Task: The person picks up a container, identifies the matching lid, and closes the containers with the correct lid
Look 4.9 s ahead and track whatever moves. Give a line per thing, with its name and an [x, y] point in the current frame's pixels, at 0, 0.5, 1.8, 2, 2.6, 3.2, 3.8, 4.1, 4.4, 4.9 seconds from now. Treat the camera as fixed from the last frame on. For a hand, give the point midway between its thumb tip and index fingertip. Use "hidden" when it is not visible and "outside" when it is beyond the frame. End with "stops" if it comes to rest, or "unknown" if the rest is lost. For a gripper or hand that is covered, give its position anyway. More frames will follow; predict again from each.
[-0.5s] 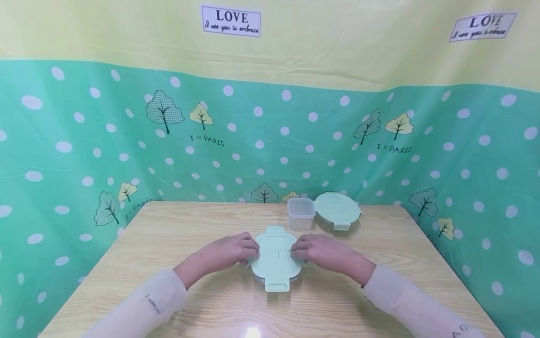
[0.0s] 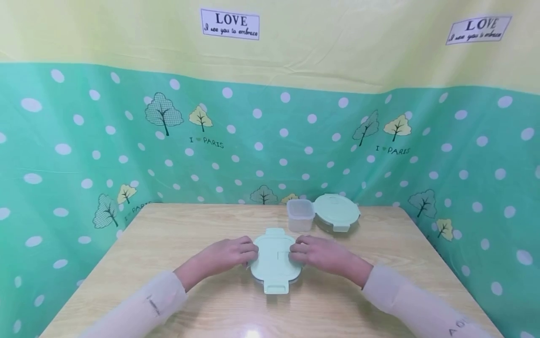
left hand: [244, 261] [247, 261] [262, 278] [265, 260] [267, 257] [259, 263] [246, 260] stops
right hand: [295, 260] [296, 259] [293, 245] [289, 251] [280, 270] [286, 257] [299, 255] [296, 257] [296, 257] [296, 263]

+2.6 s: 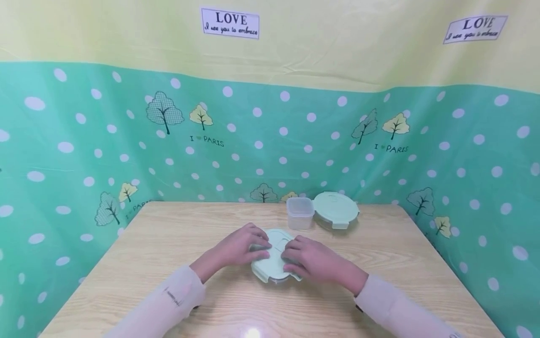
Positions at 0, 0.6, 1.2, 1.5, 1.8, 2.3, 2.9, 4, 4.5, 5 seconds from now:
left hand: [267, 254] [258, 260] [246, 257] [247, 258] [246, 259] [247, 260] [249, 252] [250, 266] [258, 269] unknown
right hand: [279, 266] [286, 254] [299, 252] [296, 254] [295, 254] [295, 260] [296, 262] [292, 268] [284, 266] unknown

